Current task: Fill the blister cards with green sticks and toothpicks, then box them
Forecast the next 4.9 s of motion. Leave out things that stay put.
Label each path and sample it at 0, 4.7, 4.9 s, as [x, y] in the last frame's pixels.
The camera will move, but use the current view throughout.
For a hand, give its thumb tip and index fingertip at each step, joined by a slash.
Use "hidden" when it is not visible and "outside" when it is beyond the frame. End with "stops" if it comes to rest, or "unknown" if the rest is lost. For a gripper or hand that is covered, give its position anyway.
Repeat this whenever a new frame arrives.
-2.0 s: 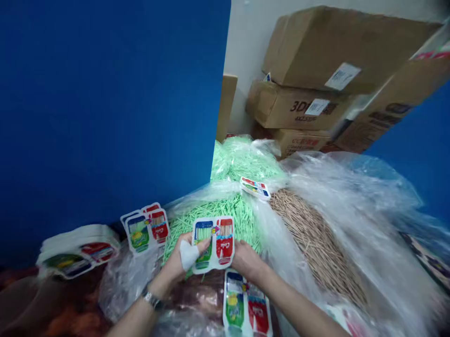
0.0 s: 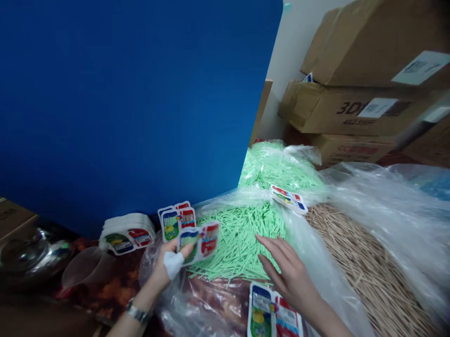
green and red printed pouch: [198, 242] [252, 231] [252, 231]
green and red printed pouch: [275, 315] [288, 300] [301, 277]
left hand: [195, 244]/[195, 244] [286, 275]/[286, 272] [313, 273]/[303, 261]
right hand: [262, 259]/[254, 237] [369, 266]/[361, 263] [364, 262]/[357, 272]

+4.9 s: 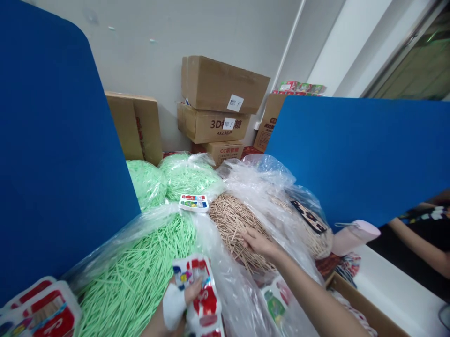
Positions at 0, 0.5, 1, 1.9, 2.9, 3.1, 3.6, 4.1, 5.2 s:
green and red printed pouch: [195, 285] [222, 245] [233, 237] [206, 274] [180, 281] [177, 274] [156, 266] [130, 269] [112, 266]
bunch of brown sticks: [243, 238] [248, 249] [248, 272] [238, 232] hidden hidden hidden hidden hidden
left hand: [204, 272]/[202, 263] [226, 237]/[226, 226] [239, 229]/[241, 228] [213, 280]/[210, 283] [187, 268]/[186, 272] [185, 270]/[182, 272] [163, 270]/[164, 272] [128, 290]/[109, 307] [114, 279]/[116, 272]
right hand: [241, 231]/[242, 240] [249, 239]/[248, 248] [239, 247]/[234, 254] [239, 228]/[231, 227] [195, 267]/[185, 243] [176, 263]/[177, 261] [155, 265]/[170, 266] [172, 298]/[166, 289] [164, 288]/[162, 293]

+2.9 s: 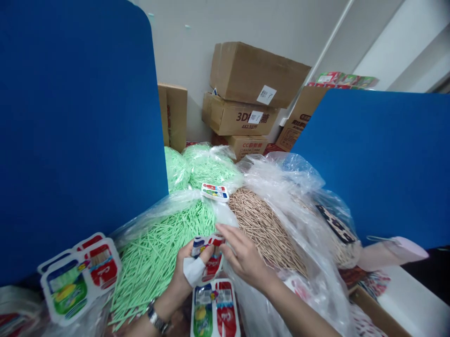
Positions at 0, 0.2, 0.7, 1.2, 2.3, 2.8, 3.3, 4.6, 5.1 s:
green and red printed pouch: [208, 255] [205, 249] [187, 239] [164, 237] [150, 231] [161, 220] [164, 226] [179, 247] [176, 252]
bunch of green sticks: hidden hidden hidden hidden [180, 256] [184, 265] hidden [211, 214] [194, 233]
left hand: [214, 246]/[211, 249] [211, 247]/[207, 248] [193, 243]/[193, 245] [163, 253]/[149, 262] [153, 242]/[153, 237] [164, 230]/[160, 240] [167, 237]/[159, 249] [180, 265]/[172, 275] [180, 267]/[176, 273]
right hand: [222, 246]/[215, 223] [206, 239]/[205, 238] [189, 237]/[199, 241] [193, 269]/[188, 261] [187, 260]/[185, 263] [185, 269]/[191, 274] unknown

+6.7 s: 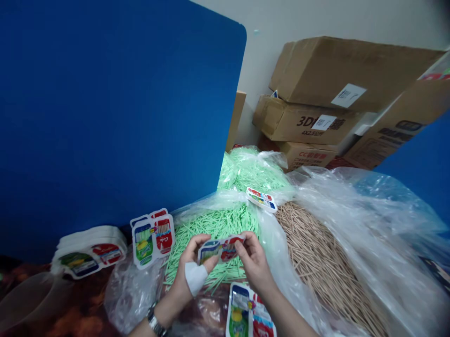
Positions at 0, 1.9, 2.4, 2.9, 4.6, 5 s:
green and red printed pouch: [220, 250] [199, 235] stops
green and red printed pouch: [251, 314] [259, 304] [263, 295] [262, 296] hidden [309, 241]
bunch of brown sticks: hidden hidden hidden hidden [319, 259] [333, 272]
left hand: [215, 254]/[209, 247] [253, 323]/[237, 266] [269, 307]/[259, 312] [267, 299]/[260, 302] unknown
right hand: [236, 243]/[237, 243] [270, 281]/[268, 292] [267, 279]/[267, 288] [307, 272]/[298, 265] [318, 256]/[315, 258] [335, 273]/[326, 282]

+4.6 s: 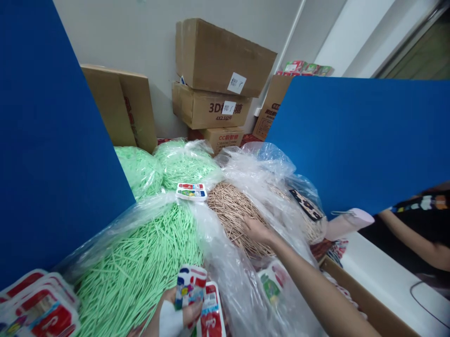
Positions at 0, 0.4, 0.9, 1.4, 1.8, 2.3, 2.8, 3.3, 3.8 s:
green and red printed pouch: hidden [215, 228] [210, 243] [209, 257] [206, 259] [202, 260] [214, 249] [187, 261] [190, 262]
bunch of brown sticks: [243, 227] [246, 237] [245, 244] [246, 212] [235, 230] [217, 243] hidden hidden hidden
right hand: [241, 224]/[241, 227] [245, 238]/[244, 248] [241, 239]/[237, 244] [242, 217]/[235, 219] [226, 232]/[219, 237] [214, 248]/[206, 241] [226, 241]/[219, 221] [219, 326]/[214, 317] [240, 238]/[237, 240]

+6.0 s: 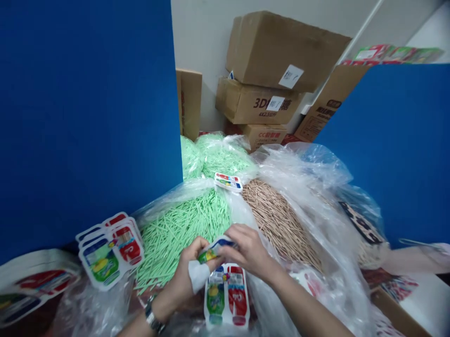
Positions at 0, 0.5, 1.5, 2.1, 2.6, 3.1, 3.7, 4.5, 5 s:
green and red printed pouch: [214, 250] [183, 220] [176, 219] [172, 204] [191, 216] [181, 211] [175, 219] [198, 230] [194, 231]
bunch of green sticks: hidden hidden [189, 252] [191, 255] [185, 262] [204, 236] [211, 245] [219, 213] hidden
left hand: [218, 255]/[208, 254] [179, 238]/[170, 246] [175, 233]/[162, 243] [176, 217]/[166, 227] [190, 228]/[180, 236] [182, 227]/[172, 237] [176, 235]/[164, 246] [198, 252]/[191, 261] [195, 251]/[191, 260]
right hand: [220, 244]/[226, 241] [200, 230]/[195, 217] [196, 253]/[195, 254] [193, 264]/[196, 273] [185, 273]/[186, 280] [201, 241]/[205, 245] [216, 247]/[215, 250] [211, 214]/[203, 225] [200, 232]/[194, 227]

